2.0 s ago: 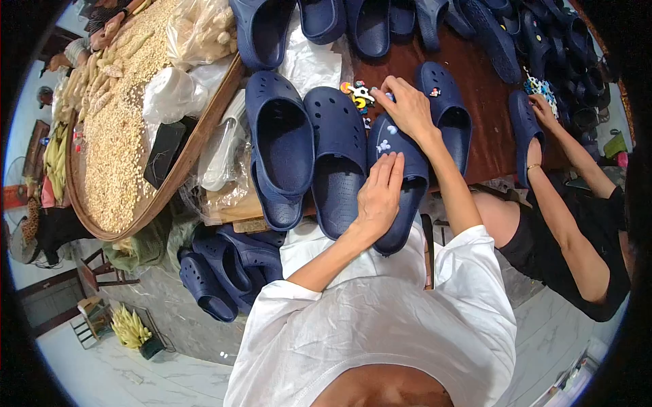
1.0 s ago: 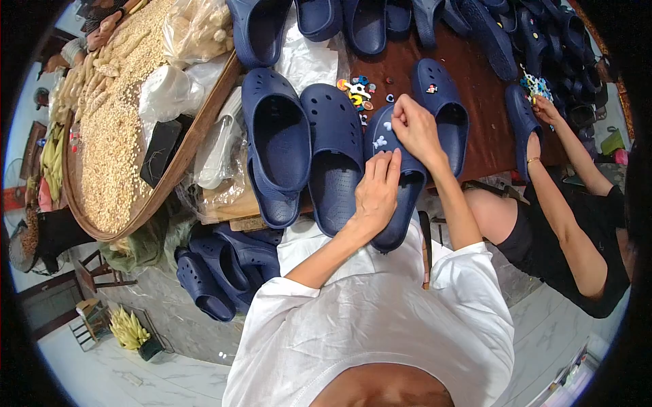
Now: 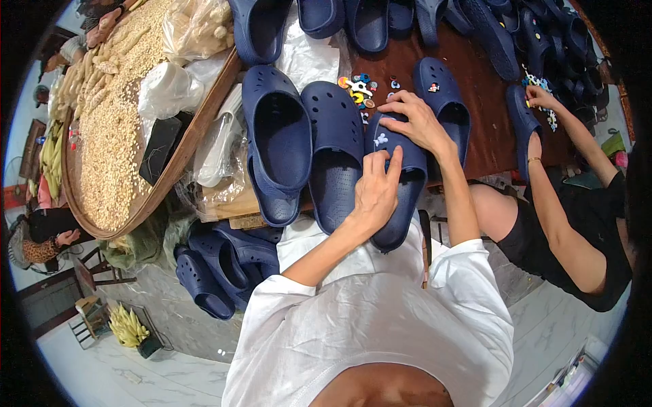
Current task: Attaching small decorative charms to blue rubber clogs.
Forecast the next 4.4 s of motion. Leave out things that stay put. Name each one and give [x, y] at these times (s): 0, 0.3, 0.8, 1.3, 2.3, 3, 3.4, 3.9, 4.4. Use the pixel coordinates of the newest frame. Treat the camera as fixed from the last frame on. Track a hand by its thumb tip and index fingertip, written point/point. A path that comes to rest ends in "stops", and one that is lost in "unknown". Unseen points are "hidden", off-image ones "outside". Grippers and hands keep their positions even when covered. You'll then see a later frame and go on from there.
navy rubber clog: [399, 175] [399, 175] [399, 175] [398, 178] [397, 180] [397, 178] [395, 175] [387, 178] [389, 183]
left hand: [387, 182]/[399, 148] [387, 182]/[400, 149] [386, 184]/[397, 150] [381, 186]/[396, 156] [392, 179]/[394, 157] [389, 178]/[397, 160] [391, 180]/[396, 159] [311, 167]/[308, 146] [261, 156]/[237, 130]
right hand: [385, 124]/[385, 110] [388, 102]/[393, 100] [369, 88]/[379, 91] [379, 142]/[381, 126] [375, 142]/[375, 121] [373, 133]/[376, 125] [372, 99]/[373, 92] [382, 141]/[379, 132] [384, 145]/[381, 140]

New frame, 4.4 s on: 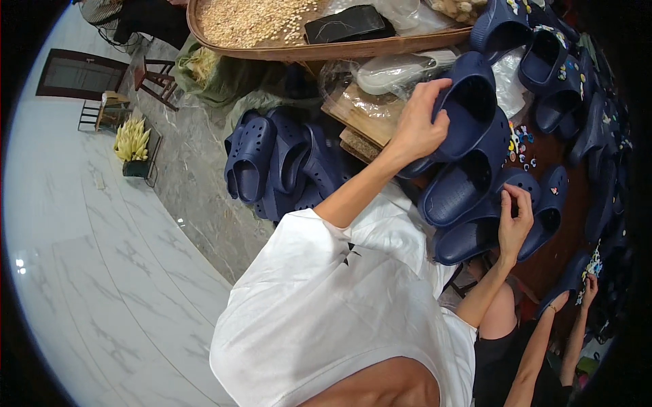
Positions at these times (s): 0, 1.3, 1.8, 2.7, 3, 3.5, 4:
navy rubber clog: [469, 171] [469, 171] [469, 171] [406, 137] [289, 150] [293, 148] [291, 142]
navy rubber clog: [464, 107] [325, 157] [332, 156] stops
left hand: [442, 113]/[443, 79] [317, 175]/[310, 154] [392, 157]/[401, 144] [345, 147]/[362, 125] [268, 152]/[268, 137] [286, 159]/[288, 144] [297, 156]/[298, 145]
right hand: [507, 192]/[508, 187] [512, 201]/[514, 196] [500, 206]/[504, 202] [503, 206]/[505, 201] [501, 205]/[504, 200] [494, 218]/[514, 209] [511, 236]/[518, 217]

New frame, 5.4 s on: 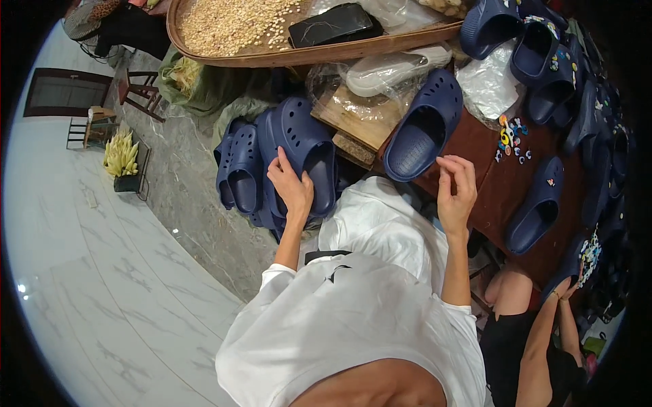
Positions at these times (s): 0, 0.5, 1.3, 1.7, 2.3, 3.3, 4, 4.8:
navy clog with cartoon charm: [536, 206] [536, 206] [536, 206] [541, 200] [515, 194] [469, 167] [469, 165] [468, 173]
left hand: [301, 173]/[277, 148] [300, 173]/[279, 149] [356, 141]/[357, 121] [430, 154]/[428, 133] [432, 148]/[427, 136] [429, 149]/[430, 131] [431, 151]/[432, 137] [467, 164]/[467, 145]
right hand: [445, 170]/[441, 160] [442, 174]/[439, 165] [472, 185]/[478, 177] [518, 203]/[537, 202] [489, 212]/[498, 207] [479, 192]/[497, 170] [480, 195]/[497, 172] [475, 209]/[493, 188]

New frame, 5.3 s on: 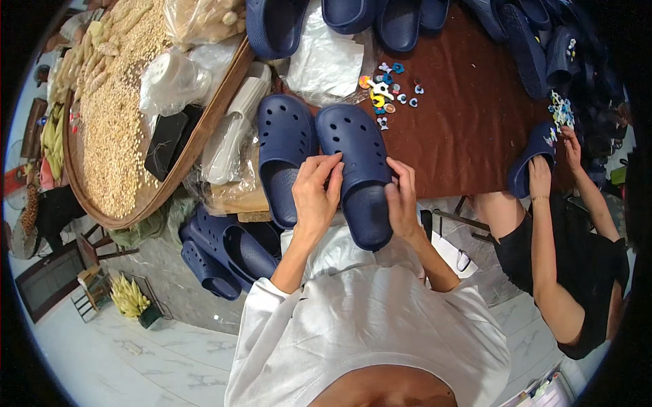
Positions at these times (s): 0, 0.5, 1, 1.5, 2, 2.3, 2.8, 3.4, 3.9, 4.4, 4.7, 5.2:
navy clog with cartoon charm: [357, 171] [356, 176] [356, 175] [358, 179] [359, 186] [357, 186] [356, 184] [356, 182] [349, 181] stops
pale lavender figure charm: [383, 123] [384, 124] [395, 134] [386, 162] [373, 180] [367, 183] [360, 184] [370, 181] [360, 181] [371, 185] [374, 189] [372, 182]
brown football charm: [389, 108] [389, 108] [389, 108] [389, 108] [389, 108] [389, 108] [389, 108] [392, 107] [393, 121] [368, 162] [371, 166] [371, 160]
left hand: [340, 167]/[338, 157] [334, 173]/[338, 159] [377, 210]/[376, 189] [368, 175]/[378, 175] [367, 184]/[371, 179] [372, 184]/[367, 171] [365, 181]/[357, 169] [364, 172]/[354, 156] [350, 173]/[343, 155] [363, 179]/[354, 162] [369, 185]/[360, 168] [368, 177]/[352, 159]
right hand: [391, 183]/[390, 159] [385, 130]/[386, 117] [404, 134]/[399, 127] [393, 161]/[387, 154] [382, 181]/[378, 175] [378, 186]/[375, 182] [386, 187]/[380, 183] [392, 111]/[396, 101] [391, 124]/[395, 121] [372, 160]/[372, 156] [370, 164]/[379, 155] [386, 124]/[387, 121]

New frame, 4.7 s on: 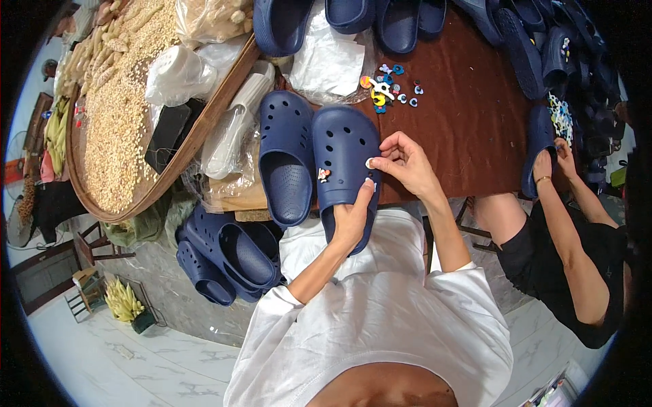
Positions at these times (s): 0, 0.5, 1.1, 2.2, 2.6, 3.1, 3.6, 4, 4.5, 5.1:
navy clog with cartoon charm: [346, 175] [347, 179] [348, 178] [349, 179] [350, 182] [349, 182] stops
pale lavender figure charm: [374, 186] [372, 180] [374, 181] [374, 192] [372, 200] [372, 198] [366, 208] [371, 201] [368, 193] [368, 192]
brown football charm: [371, 163] [371, 157] [373, 157] [377, 170] [380, 178] [377, 176] [376, 186] [377, 178] [371, 173] [372, 172]
yellow ring charm: [379, 100] [379, 100] [379, 96] [377, 151] [378, 159] [377, 156] [375, 161] [377, 156] [370, 154] [371, 152]
left hand: [369, 183]/[360, 167] [368, 175]/[352, 159] [367, 173]/[362, 159] [362, 196]/[365, 183] [364, 204]/[368, 181] [361, 201]/[365, 182] [355, 211]/[363, 182] [362, 204]/[365, 196] [356, 193]/[361, 186] [346, 187]/[354, 164]
right hand: [371, 162]/[379, 153] [386, 123]/[386, 121] [388, 105]/[386, 101] [376, 153]/[377, 132] [376, 159]/[378, 128] [371, 166]/[378, 148] [380, 170]/[371, 156] [372, 165]/[381, 157] [392, 125]/[392, 120] [378, 119]/[379, 113]

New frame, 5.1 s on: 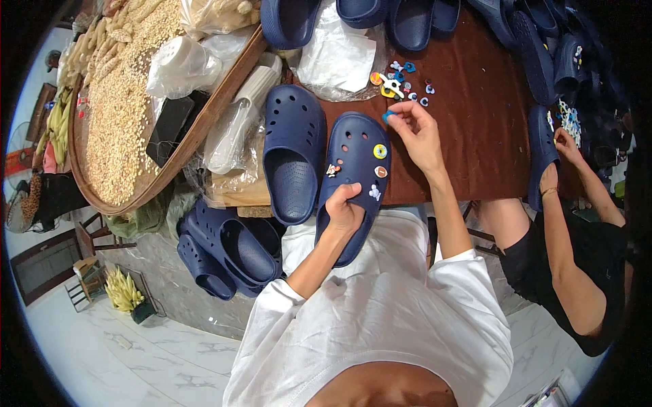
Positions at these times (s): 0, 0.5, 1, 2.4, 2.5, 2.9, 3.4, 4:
pale lavender figure charm: [375, 192] [379, 204] [379, 216] [372, 202] [373, 202] [379, 201] [387, 206] hidden
brown football charm: [381, 172] [388, 182] [388, 198] [380, 181] [381, 182] [387, 181] [393, 186] [392, 194]
yellow ring charm: [380, 152] [391, 163] [396, 180] [381, 161] [382, 161] [389, 162] [394, 168] [399, 176]
blue flower charm: [388, 116] [381, 147] [389, 164] [368, 146] [369, 147] [377, 146] hidden hidden
small grey cartoon charm: hidden hidden hidden [405, 87] [407, 87] [377, 136] [373, 151] [382, 162]
left hand: [353, 186]/[362, 162] [366, 205]/[372, 196] [368, 225]/[371, 192] [351, 189]/[356, 170] [351, 190]/[357, 170] [365, 190]/[369, 173] [378, 203]/[381, 192] [381, 213]/[382, 213]
right hand: [388, 117]/[390, 111] [380, 150]/[382, 119] [385, 167]/[385, 128] [395, 101]/[405, 95] [398, 98]/[407, 95] [386, 134]/[383, 128] [379, 151]/[381, 142] [384, 156]/[388, 121]

